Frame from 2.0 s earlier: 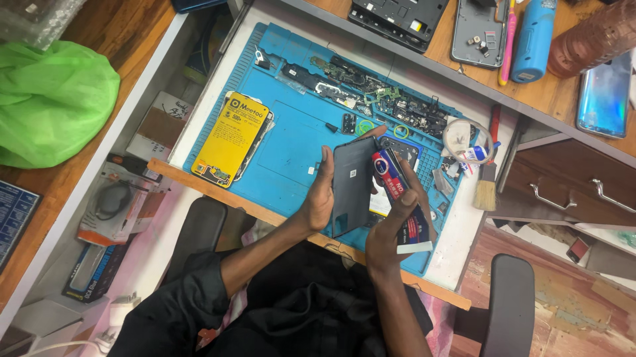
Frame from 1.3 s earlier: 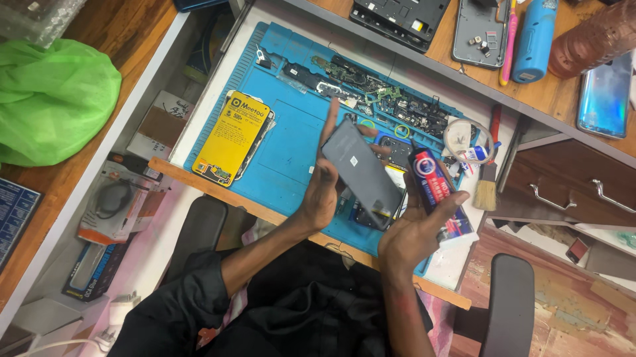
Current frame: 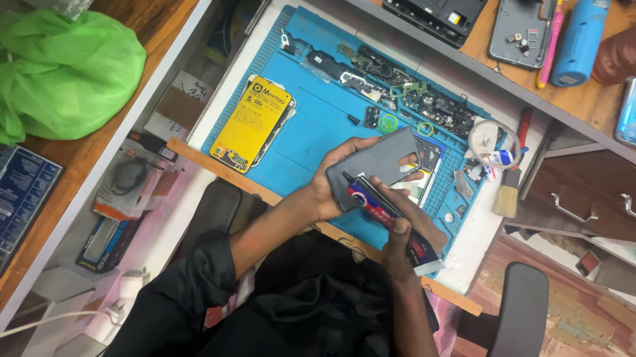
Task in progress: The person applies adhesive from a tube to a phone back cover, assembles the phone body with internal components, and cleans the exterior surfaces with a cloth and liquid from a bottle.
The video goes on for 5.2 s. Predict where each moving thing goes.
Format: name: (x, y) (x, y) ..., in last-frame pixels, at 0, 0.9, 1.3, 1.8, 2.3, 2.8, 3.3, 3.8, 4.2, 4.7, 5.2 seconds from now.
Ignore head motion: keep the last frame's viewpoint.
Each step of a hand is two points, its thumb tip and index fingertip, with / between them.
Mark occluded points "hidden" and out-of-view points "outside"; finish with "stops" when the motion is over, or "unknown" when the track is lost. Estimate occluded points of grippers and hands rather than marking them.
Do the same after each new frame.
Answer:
red and blue adhesive tube: (392, 220) (382, 215) (380, 214) (386, 213) (387, 215) (387, 215) (390, 213) (397, 211) (402, 208) stops
right hand: (400, 220)/(383, 187) (380, 205)/(372, 180) (380, 205)/(370, 183) (391, 202)/(378, 179) (393, 202)/(381, 181) (393, 205)/(379, 183) (401, 200)/(385, 178) (405, 196)/(392, 176) (411, 195)/(399, 174) (417, 192)/(405, 171) (417, 191)/(406, 170)

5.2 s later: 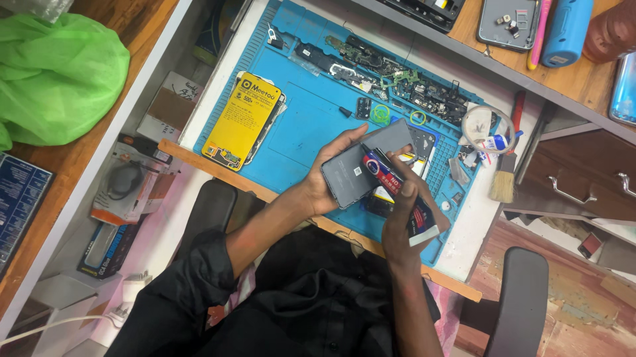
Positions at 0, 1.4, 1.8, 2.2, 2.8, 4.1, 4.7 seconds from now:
red and blue adhesive tube: (399, 195) (416, 186) (415, 185) (420, 187) (423, 186) (438, 185) (450, 186)
left hand: (358, 126)/(399, 134) (361, 127)/(389, 144) (360, 125)/(385, 147) (360, 126)/(391, 149) (360, 127)/(395, 146) (368, 127)/(406, 155) (368, 132)/(408, 151)
right hand: (409, 180)/(398, 159) (419, 170)/(409, 153) (418, 172)/(410, 153) (425, 170)/(416, 153) (429, 171)/(420, 151) (445, 168)/(434, 149) (460, 168)/(448, 149)

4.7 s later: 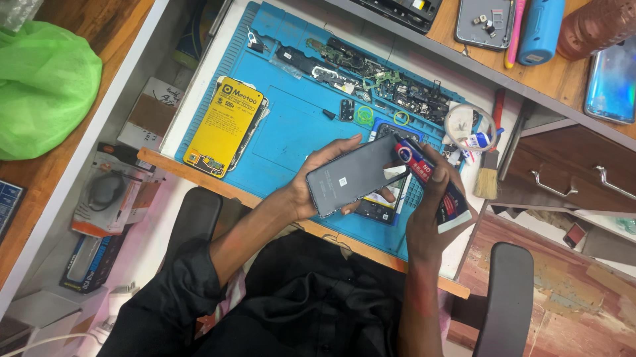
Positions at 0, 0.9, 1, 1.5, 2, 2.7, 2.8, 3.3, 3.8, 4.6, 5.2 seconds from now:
phone back cover: (356, 176) (356, 176) (357, 175) (356, 175) (356, 175) (357, 175) (357, 174) (346, 161) (329, 119) (259, 89) (267, 94)
red and blue adhesive tube: (433, 184) (439, 184) (439, 184) (432, 185) (428, 186) (421, 187) (413, 190) (490, 178) (379, 169) (302, 131) (305, 131)
left hand: (351, 133)/(392, 151) (354, 134)/(396, 148) (354, 133)/(397, 149) (355, 131)/(394, 153) (354, 132)/(393, 153) (353, 133)/(392, 150) (348, 135)/(385, 151) (354, 154)/(358, 84) (348, 170)/(363, 134) (327, 151)/(308, 119) (332, 154)/(317, 118)
right hand: (441, 167)/(430, 148) (449, 168)/(434, 148) (449, 168)/(435, 148) (440, 170)/(428, 149) (436, 169)/(424, 151) (427, 170)/(416, 152) (416, 176)/(405, 159) (522, 179)/(500, 155) (402, 163)/(378, 147) (335, 114)/(333, 101) (340, 112)/(343, 90)

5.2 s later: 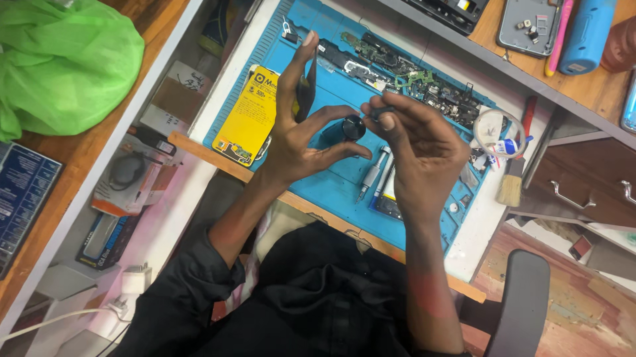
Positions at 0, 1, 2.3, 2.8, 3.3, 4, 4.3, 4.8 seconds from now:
phone back cover: (307, 89) (306, 90) (329, 118) (375, 151) (427, 188) (516, 195) (525, 195) (526, 195)
red and blue adhesive tube: (346, 131) (345, 131) (368, 181) (477, 244) (486, 233) stops
small black tube cap: (366, 119) (363, 120) hidden (501, 198) stops
black camera lens cover: (378, 111) (378, 111) (378, 111) (378, 111) (378, 111) (378, 111) (376, 115) (406, 142)
left hand: (367, 156)/(355, 117) (367, 156)/(355, 116) (374, 212)/(379, 167) (382, 146)/(361, 74) (415, 152)/(426, 116) (375, 128)/(374, 97) (371, 131)/(371, 106) (397, 157)/(404, 131)
right hand: (385, 115)/(389, 93) (380, 117)/(383, 97) (378, 185)/(373, 159) (486, 236)/(492, 234) (480, 212)/(437, 196) (540, 230)/(511, 186) (546, 228)/(522, 189) (547, 229)/(524, 184)

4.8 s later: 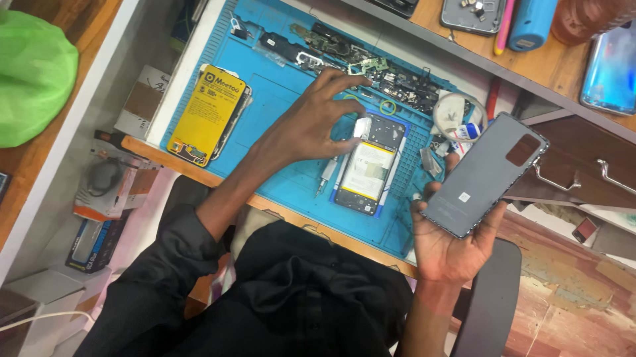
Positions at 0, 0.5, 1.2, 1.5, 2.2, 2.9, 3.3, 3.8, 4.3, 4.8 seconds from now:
phone back cover: (485, 175) (480, 178) (475, 180) (468, 179) (414, 190) (384, 160) (394, 157) (428, 165) (425, 166) (387, 165)
black camera lens cover: (362, 128) (369, 131) hidden hidden (371, 132) (383, 132) hidden hidden hidden hidden
left hand: (356, 143)/(360, 117) (362, 147)/(371, 116) (371, 139)/(372, 137) (371, 144)/(372, 143) (362, 146)/(381, 135) (356, 141)/(352, 135) (353, 150)/(359, 140) (361, 152)/(380, 135) (355, 160)/(373, 134) (357, 141)/(365, 125)
right hand: (506, 208)/(483, 163) (501, 207)/(475, 164) (497, 207)/(467, 167) (490, 207)/(459, 171) (403, 194)/(426, 169) (357, 172)/(410, 160) (367, 168)/(420, 157) (399, 173)/(446, 165) (400, 175)/(444, 167) (360, 177)/(411, 161)

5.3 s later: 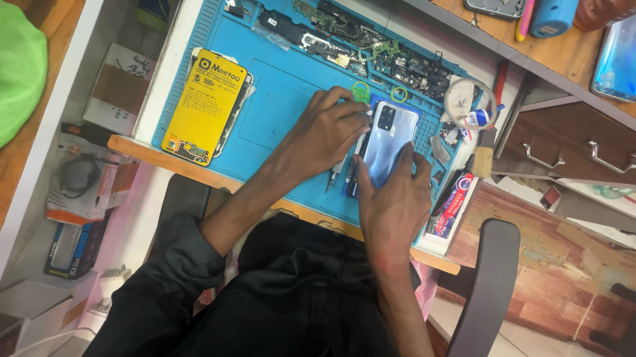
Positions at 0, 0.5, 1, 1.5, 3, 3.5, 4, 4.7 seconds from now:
phone back cover: (388, 149) (385, 148) (380, 153) (381, 155) (384, 167) (381, 167) (382, 166) (390, 170)
black camera lens cover: (386, 118) (383, 116) (382, 117) (380, 118) (393, 142) (392, 138) (395, 133) (408, 134)
phone body with battery: (376, 152) (376, 152) (379, 153) (381, 155) (384, 167) (382, 168) (384, 167) (391, 171)
blue and white screen box: (382, 149) (382, 149) (382, 149) (382, 149) (393, 157) (392, 157) (393, 157) (396, 159)
left hand: (362, 134)/(367, 122) (367, 149)/(369, 127) (369, 170)/(368, 129) (369, 172)/(366, 133) (389, 129)/(392, 121) (386, 126)/(390, 118) (383, 141)/(380, 116) (393, 160)/(388, 120)
right hand: (358, 161)/(412, 146) (354, 166)/(404, 144) (405, 136)/(417, 127) (398, 120)/(400, 114) (436, 137)/(417, 136) (435, 137)/(415, 127) (434, 138)/(420, 124) (438, 136)/(422, 134)

